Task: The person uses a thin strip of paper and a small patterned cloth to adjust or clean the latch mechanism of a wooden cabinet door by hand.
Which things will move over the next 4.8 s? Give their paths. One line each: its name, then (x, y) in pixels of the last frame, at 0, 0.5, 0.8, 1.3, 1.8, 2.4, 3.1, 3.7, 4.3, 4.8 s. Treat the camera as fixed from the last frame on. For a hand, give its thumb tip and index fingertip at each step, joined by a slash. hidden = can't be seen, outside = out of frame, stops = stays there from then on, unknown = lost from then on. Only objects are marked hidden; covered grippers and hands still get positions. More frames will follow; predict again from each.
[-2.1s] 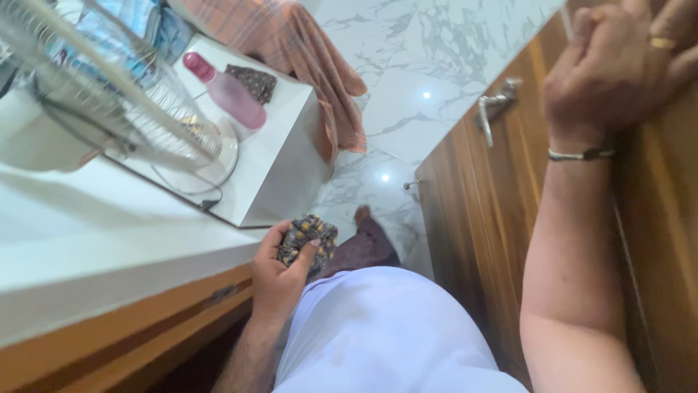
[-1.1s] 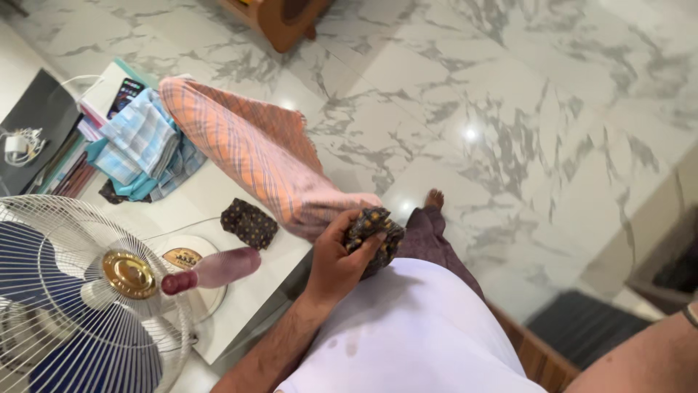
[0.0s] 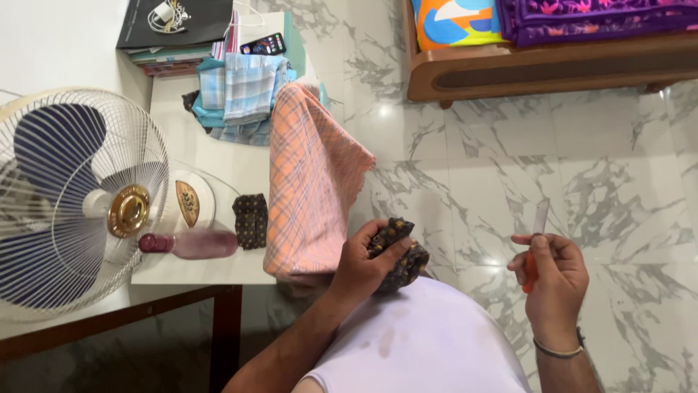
dark cloth with yellow pattern: (397, 253) (403, 228) (418, 258) (445, 253) (400, 296) (326, 278) (267, 141) (233, 105) stops
orange-handled knife: (536, 246) (529, 193) (546, 153) (454, 224) (393, 287) (291, 274) (220, 153) (236, 211) (199, 255) (196, 263)
silver lever door handle: (160, 317) (160, 317) (160, 317) (160, 317) (160, 317) (160, 317) (160, 317) (162, 295) (184, 275) (177, 276)
left hand: (406, 242)/(403, 236) (419, 213)/(413, 206) (429, 235)/(419, 228) (434, 259)/(429, 248) (391, 320)/(355, 310) (288, 332)/(278, 325) (236, 348)/(240, 347) (164, 308)/(160, 308) (194, 286)/(199, 286) (191, 284)/(190, 279)
right hand: (543, 238)/(539, 241) (539, 187)/(528, 184) (557, 147)/(547, 144) (477, 218)/(470, 222) (402, 280)/(406, 282) (305, 297)/(301, 287) (230, 167)/(231, 162) (239, 214)/(231, 205) (201, 260)/(200, 249) (198, 269)/(199, 258)

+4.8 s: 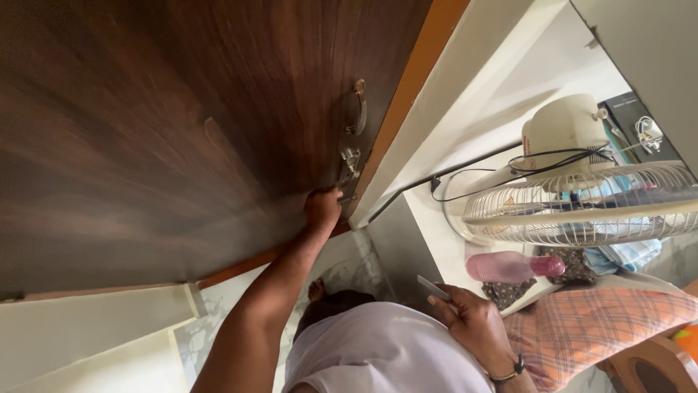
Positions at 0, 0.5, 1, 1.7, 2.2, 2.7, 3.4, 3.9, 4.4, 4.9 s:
orange-handled knife: (435, 289) (484, 290) (504, 309) (426, 182) (375, 98) (366, 92) (359, 86) (363, 91) (364, 95) (362, 97)
left hand: (336, 195)/(341, 191) (336, 192)/(335, 193) (337, 176)/(331, 177) (369, 122)/(363, 100) (363, 106)/(366, 95) (361, 100)/(362, 87) (359, 99)/(366, 94) (357, 98)/(360, 90) stops
right hand: (435, 301)/(440, 290) (490, 306)/(490, 282) (500, 316)/(499, 299) (425, 204)/(428, 176) (382, 127)/(379, 103) (375, 120)/(367, 92) (372, 113)/(363, 97) (378, 120)/(367, 93) (380, 122)/(367, 100) (379, 126)/(366, 100)

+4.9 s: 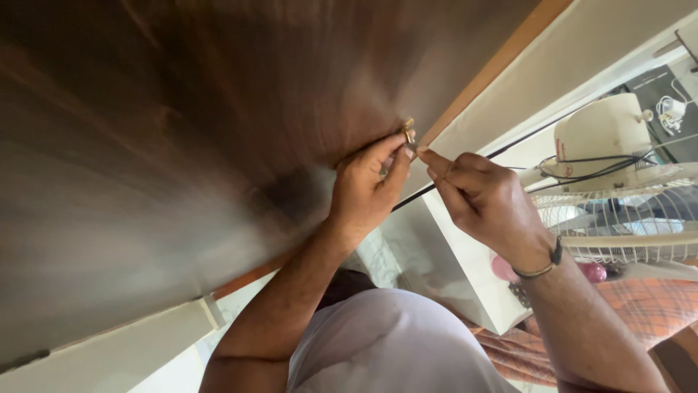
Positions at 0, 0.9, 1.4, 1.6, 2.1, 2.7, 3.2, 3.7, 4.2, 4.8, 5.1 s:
left hand: (410, 150)/(410, 134) (412, 153)/(414, 137) (411, 150)/(416, 136) (412, 150)/(413, 136) (416, 152)/(416, 138) (414, 156)/(416, 140) (416, 156)/(417, 139) (417, 156)/(418, 143) stops

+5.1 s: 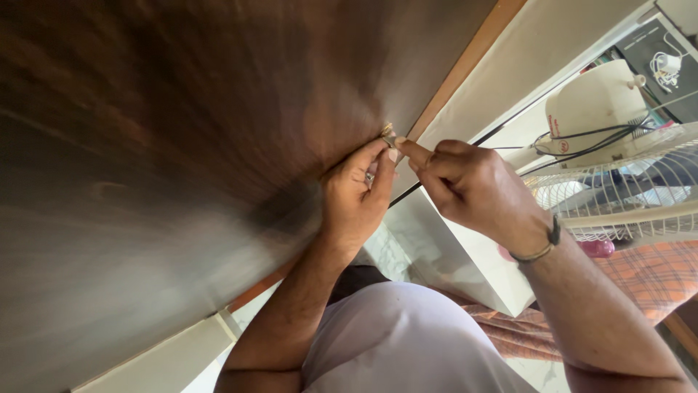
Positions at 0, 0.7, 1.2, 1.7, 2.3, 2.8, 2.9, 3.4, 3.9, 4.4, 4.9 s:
orange-handled knife: (395, 142) (398, 143) (408, 142) (400, 146) (514, 120) (517, 119) (516, 113) (513, 95) (517, 87) (507, 89) (510, 89)
left hand: (394, 151)/(393, 138) (389, 150)/(388, 136) (387, 154)/(387, 140) (392, 155)/(389, 141) (392, 159)/(393, 145) (395, 157)/(392, 144) (392, 157)/(385, 136) (394, 146)/(391, 136) (388, 148)/(374, 128) (387, 145)/(384, 132) (389, 143)/(386, 130)
right hand: (427, 175)/(401, 155) (418, 174)/(406, 146) (428, 154)/(423, 140) (411, 158)/(405, 146) (429, 138)/(408, 133) (429, 148)/(404, 136) (426, 143)/(404, 134) (425, 136)/(404, 127) (425, 124)/(406, 121) (422, 135)/(399, 125) (421, 132)/(401, 126)

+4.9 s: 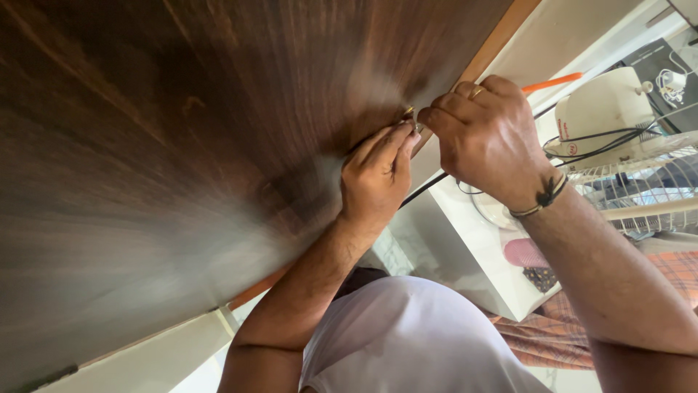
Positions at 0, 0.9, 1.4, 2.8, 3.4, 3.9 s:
orange-handled knife: (530, 88) (531, 92) (533, 86) (529, 97) (528, 102) (565, 117)
right hand: (443, 126)/(425, 118) (444, 132)/(429, 121) (444, 124)/(427, 120) (442, 136)/(425, 120) (445, 141)/(427, 125) (472, 134)/(449, 128)

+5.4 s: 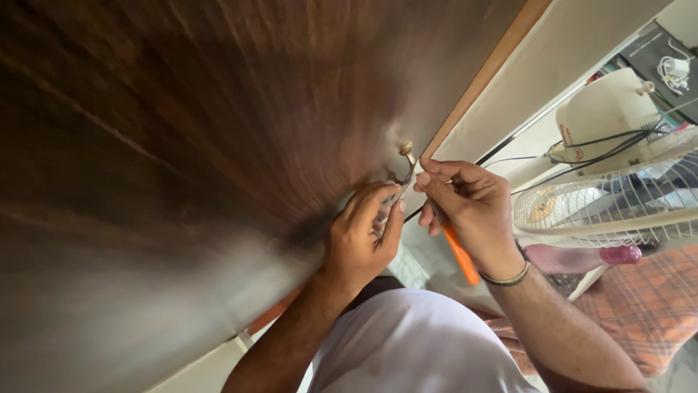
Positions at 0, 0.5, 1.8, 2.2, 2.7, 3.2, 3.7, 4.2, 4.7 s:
orange-handled knife: (448, 231) (442, 227) (440, 171) (510, 224) (508, 225) (505, 235) (500, 241) (492, 248) (488, 245)
left hand: (401, 203)/(396, 187) (404, 207)/(402, 184) (401, 221)/(401, 210) stops
right hand: (426, 181)/(422, 167) (423, 179)/(419, 167) (442, 178)/(447, 173) (436, 178)/(435, 173) (436, 181)/(431, 168) (435, 182)/(432, 172) (433, 184)/(433, 178) (429, 192)/(427, 185) (425, 193)/(423, 187)

